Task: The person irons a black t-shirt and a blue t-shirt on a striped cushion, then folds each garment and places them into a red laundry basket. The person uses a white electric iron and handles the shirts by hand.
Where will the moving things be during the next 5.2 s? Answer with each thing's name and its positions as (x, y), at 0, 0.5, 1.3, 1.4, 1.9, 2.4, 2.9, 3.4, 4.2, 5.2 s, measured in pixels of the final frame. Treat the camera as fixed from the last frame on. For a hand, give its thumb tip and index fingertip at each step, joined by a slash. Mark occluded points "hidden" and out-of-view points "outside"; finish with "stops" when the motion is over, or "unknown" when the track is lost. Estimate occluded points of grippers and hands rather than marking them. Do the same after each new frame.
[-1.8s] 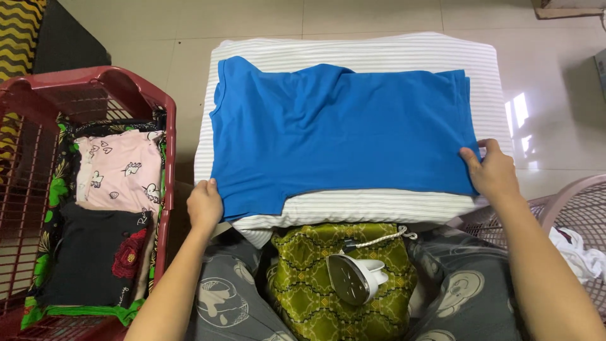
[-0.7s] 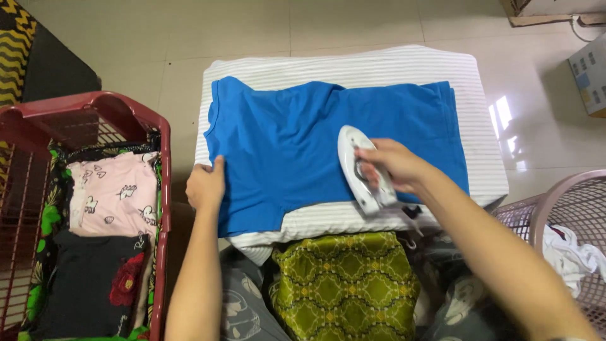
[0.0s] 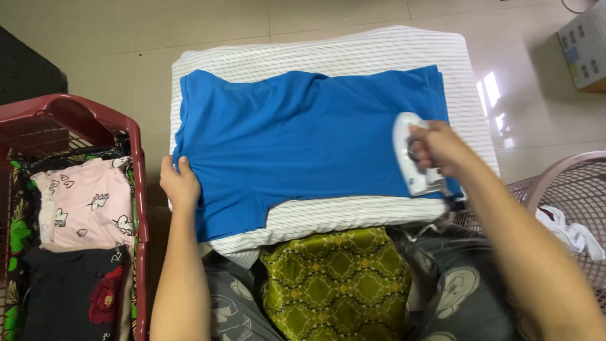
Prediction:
white electric iron: (417, 155) (364, 161) (377, 160) (405, 154) (369, 165) (445, 155) (390, 161) (402, 154) (399, 156) (322, 169)
left hand: (182, 157)/(175, 157) (183, 162)/(178, 166) (184, 163)/(183, 165) (184, 163)/(182, 165) (186, 164)/(184, 166) (185, 163)/(184, 165) (187, 164)/(185, 168) (189, 166)/(187, 168) (193, 166)/(193, 170) (194, 180)/(201, 179)
right hand: (410, 127)/(412, 137) (352, 135)/(360, 146) (367, 128)/(371, 143) (397, 122)/(400, 140) (357, 134)/(363, 148) (443, 121)/(443, 137) (380, 131)/(383, 144) (396, 123)/(400, 135) (385, 129)/(394, 146) (295, 153)/(305, 161)

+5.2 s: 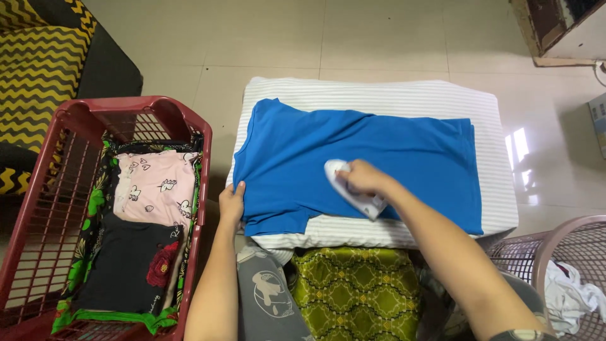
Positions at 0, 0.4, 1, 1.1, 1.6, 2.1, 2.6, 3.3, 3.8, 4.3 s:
blue t-shirt: (352, 153) (355, 168) (356, 170) (357, 161) (357, 170) (356, 171) (350, 169) (355, 172) (340, 139) (360, 163)
white electric iron: (355, 189) (350, 205) (351, 208) (357, 195) (351, 206) (352, 207) (384, 185) (420, 194) (375, 202) (318, 183)
right hand: (336, 171)/(343, 180) (334, 192)/(341, 196) (335, 198)/(341, 200) (338, 182)/(345, 185) (336, 198)/(343, 196) (337, 198)/(341, 198) (370, 164)/(371, 174) (409, 168)/(414, 179) (368, 188)/(360, 187) (298, 176)/(306, 179)

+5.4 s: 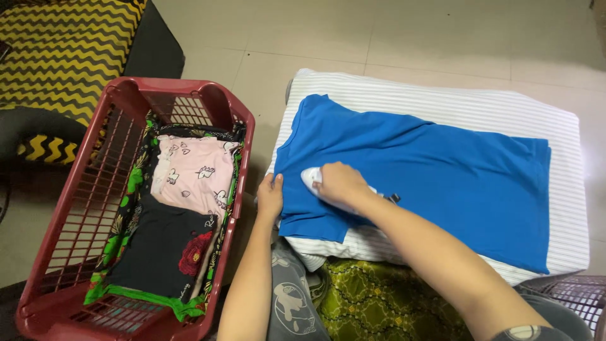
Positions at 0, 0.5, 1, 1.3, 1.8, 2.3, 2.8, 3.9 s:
blue t-shirt: (407, 178) (409, 181) (411, 177) (413, 177) (417, 177) (399, 151) (403, 167) (400, 171)
white electric iron: (335, 190) (320, 171) (321, 172) (340, 193) (378, 188) (410, 195) (483, 199) (526, 207)
left hand: (280, 175)/(281, 181) (280, 179)/(277, 181) (278, 180)/(277, 182) (277, 181)/(276, 181) (288, 191)/(281, 199) (279, 194)/(275, 190) (279, 199)/(274, 196) (296, 181)/(285, 180)
right hand: (315, 186)/(327, 181) (298, 163)/(309, 160) (303, 166)/(313, 163) (324, 184)/(332, 177) (360, 176)/(372, 173) (389, 177)/(399, 174) (459, 175)/(471, 174) (505, 180)/(518, 182)

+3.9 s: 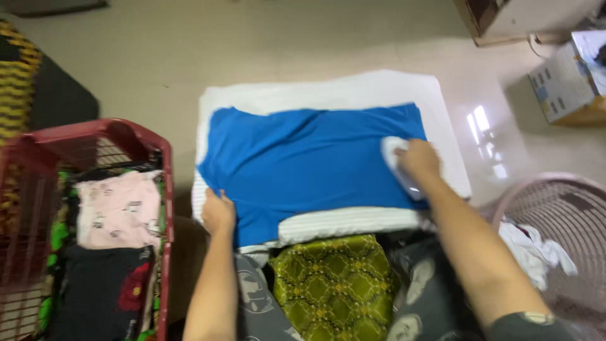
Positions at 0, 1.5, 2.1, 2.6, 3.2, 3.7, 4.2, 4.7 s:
blue t-shirt: (317, 162) (325, 155) (322, 157) (332, 58) (330, 144) (329, 152) (327, 166) (329, 171)
white electric iron: (405, 168) (344, 275) (338, 280) stops
left hand: (222, 192)/(213, 194) (231, 200)/(222, 194) (230, 191)/(226, 193) (131, 31)/(139, 18) (216, 188)/(220, 174) (227, 200)/(230, 196) (238, 161)/(225, 175) (227, 179)/(223, 180)
right hand: (395, 150)/(407, 149) (373, 285)/(359, 255) (424, 168)/(427, 171) outside (479, 162)/(463, 142) (444, 186)/(433, 181) (406, 147)/(424, 152) (431, 162)/(437, 164)

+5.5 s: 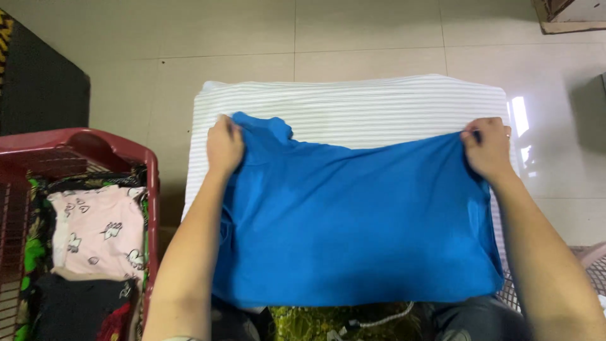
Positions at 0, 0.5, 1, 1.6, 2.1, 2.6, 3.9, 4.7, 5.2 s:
blue t-shirt: (356, 220) (356, 213) (354, 199) (346, 198) (337, 208) (351, 207) (349, 208) (347, 204) (347, 203)
white electric iron: (336, 336) (336, 336) outside (399, 220) (348, 181) (444, 181) (447, 178) (443, 172) (484, 172)
left hand: (239, 125)/(232, 124) (227, 122)/(214, 120) (231, 190)/(216, 179) (226, 190)/(213, 179) (230, 169)/(218, 169) (222, 170)/(219, 177) (217, 168)/(214, 174) stops
right hand: (465, 134)/(469, 130) (482, 140)/(499, 121) outside (414, 212)/(396, 210) (338, 158)/(340, 168) (445, 151)/(444, 163) (449, 148)/(446, 159) (442, 144)/(441, 155) (494, 142)/(490, 153)

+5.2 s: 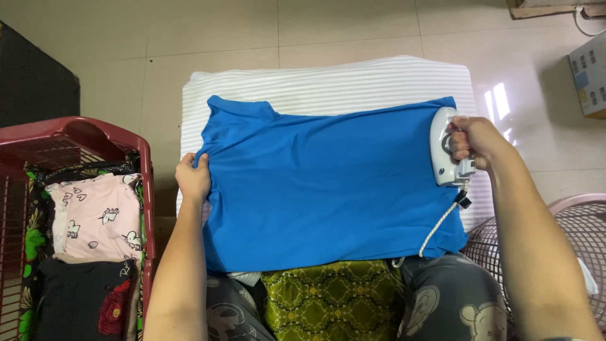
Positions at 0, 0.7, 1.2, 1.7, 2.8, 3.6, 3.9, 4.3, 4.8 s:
blue t-shirt: (329, 186) (330, 186) (332, 201) (343, 172) (347, 178) (348, 186) (350, 184) (351, 185) (353, 176)
white electric iron: (450, 148) (443, 133) (328, 161) (281, 159) (259, 168) (242, 166) (238, 171) (236, 162) (268, 162)
right hand: (456, 120)/(454, 130) (452, 101)/(450, 111) (312, 132)/(319, 145) (258, 135)/(270, 150) (231, 152)/(248, 163) (212, 151)/(229, 162) (208, 168)/(223, 173) (208, 147)/(225, 157) (245, 144)/(258, 156)

